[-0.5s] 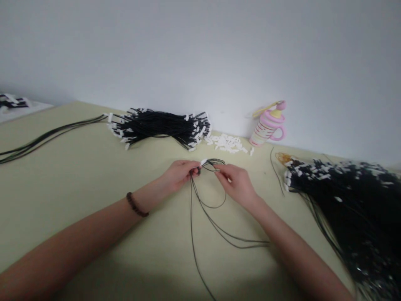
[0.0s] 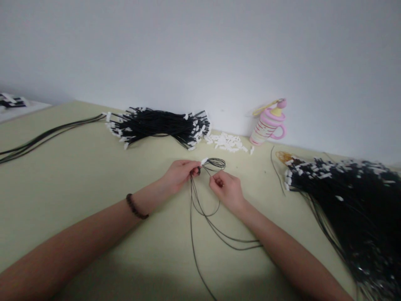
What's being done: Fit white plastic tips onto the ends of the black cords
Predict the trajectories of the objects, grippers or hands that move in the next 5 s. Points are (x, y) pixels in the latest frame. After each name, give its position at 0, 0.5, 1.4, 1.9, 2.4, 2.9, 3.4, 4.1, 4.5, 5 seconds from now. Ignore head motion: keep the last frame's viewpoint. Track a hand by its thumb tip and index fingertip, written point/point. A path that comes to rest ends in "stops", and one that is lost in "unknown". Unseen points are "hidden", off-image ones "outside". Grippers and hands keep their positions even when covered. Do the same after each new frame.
black cord bundle with white connectors: (204, 166) (204, 165) (205, 165) (206, 166) (211, 172) (211, 172) (201, 164) (201, 165) (204, 166) (199, 164)
left hand: (201, 163)/(202, 168) (201, 163)/(202, 168) (202, 164)/(202, 169) (202, 164)/(202, 171) (210, 173)/(209, 181) (209, 176)/(209, 181) (196, 152)/(196, 160) (198, 161)/(193, 169) (201, 165)/(201, 171) (201, 164)/(200, 171)
right hand: (213, 179)/(213, 182) (213, 179)/(213, 183) (213, 180)/(212, 184) (214, 180)/(213, 183) (211, 182)/(210, 183) (211, 182)/(208, 182) (210, 178)/(209, 179) (232, 165)/(230, 161) (195, 194)/(195, 196) (254, 174)/(248, 175)

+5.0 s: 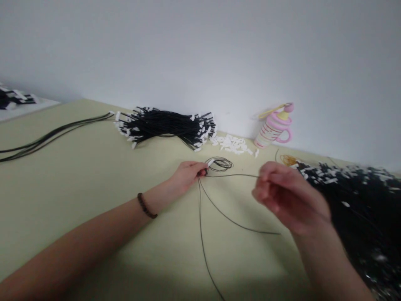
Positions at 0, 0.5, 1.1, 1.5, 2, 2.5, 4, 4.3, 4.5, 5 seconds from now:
black cord bundle with white connectors: (210, 166) (214, 169) (215, 168) (214, 169) (216, 169) (219, 172) (222, 184) (216, 171) (213, 167) (213, 166)
left hand: (209, 166)/(208, 172) (211, 167)/(210, 174) (212, 169)/(211, 175) (211, 168)/(211, 174) (214, 169)/(211, 177) (216, 175)/(216, 180) (218, 181)/(217, 187) unknown

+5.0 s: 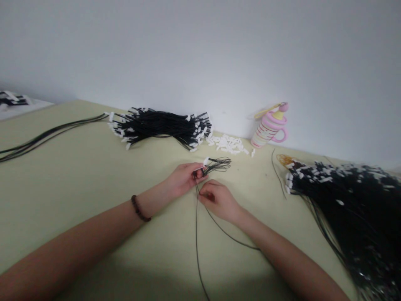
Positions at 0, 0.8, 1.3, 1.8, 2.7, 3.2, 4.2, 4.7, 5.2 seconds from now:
black cord bundle with white connectors: (207, 166) (203, 165) (208, 166) (209, 167) (209, 167) (211, 168) (201, 160) (204, 162) (209, 167)
left hand: (205, 166)/(203, 170) (201, 162)/(199, 164) (206, 166)/(206, 171) (207, 166)/(206, 173) (207, 167)/(206, 173) (208, 168)/(206, 175) (198, 156)/(197, 160) (202, 159)/(202, 162) (207, 164)/(206, 170)
right hand: (201, 197)/(202, 199) (334, 172)/(307, 157) (234, 170)/(229, 167) (221, 179)/(220, 182) (220, 179)/(218, 182) (220, 178)/(218, 179) (294, 143)/(295, 139) (273, 148)/(270, 148) (217, 180)/(214, 183)

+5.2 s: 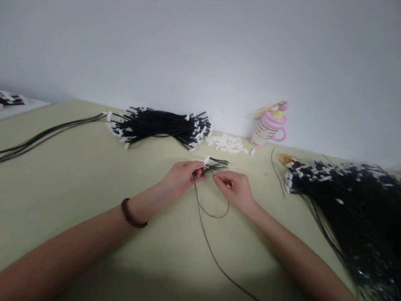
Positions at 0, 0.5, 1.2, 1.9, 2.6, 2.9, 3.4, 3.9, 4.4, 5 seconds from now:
left hand: (206, 164)/(205, 169) (208, 166)/(205, 173) (211, 170)/(210, 178) (211, 175)/(210, 184) (208, 173)/(206, 182) (202, 167)/(198, 174) (206, 172)/(203, 180) (207, 172)/(203, 180) (209, 176)/(207, 183) (206, 170)/(202, 177)
right hand: (216, 179)/(214, 182) (217, 179)/(213, 183) (217, 180)/(215, 184) (215, 185)/(213, 190) (213, 182)/(211, 187) (213, 184)/(212, 188) (212, 183)/(210, 187) (212, 183)/(210, 186) (211, 185)/(209, 189) (210, 182)/(206, 181)

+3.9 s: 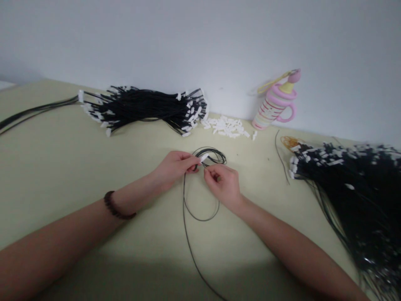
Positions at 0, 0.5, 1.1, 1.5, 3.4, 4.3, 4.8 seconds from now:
black cord bundle with white connectors: (205, 157) (207, 161) (203, 155) (194, 151) (198, 153) (203, 155) (202, 155)
left hand: (201, 160)/(197, 169) (204, 164)/(202, 172) (200, 158)/(195, 166) (186, 141)/(176, 149) (196, 154)/(193, 159) stops
right hand: (208, 172)/(206, 176) (206, 174)/(205, 178) (205, 170)/(202, 170) (212, 165)/(209, 165) (311, 139)/(300, 134) (209, 176)/(210, 183) (209, 177)/(210, 184)

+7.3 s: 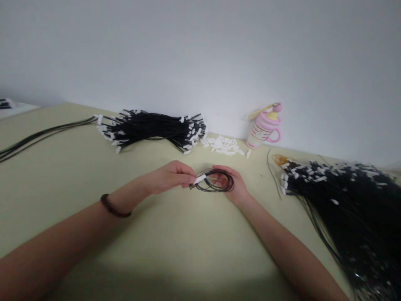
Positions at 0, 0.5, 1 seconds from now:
black cord bundle with white connectors: (208, 181) (206, 179) (181, 158)
left hand: (197, 181)/(195, 187) (200, 186)/(198, 191) (148, 130)/(153, 135)
right hand: (220, 172)/(214, 168) (209, 187)/(210, 176) (207, 191)/(205, 189)

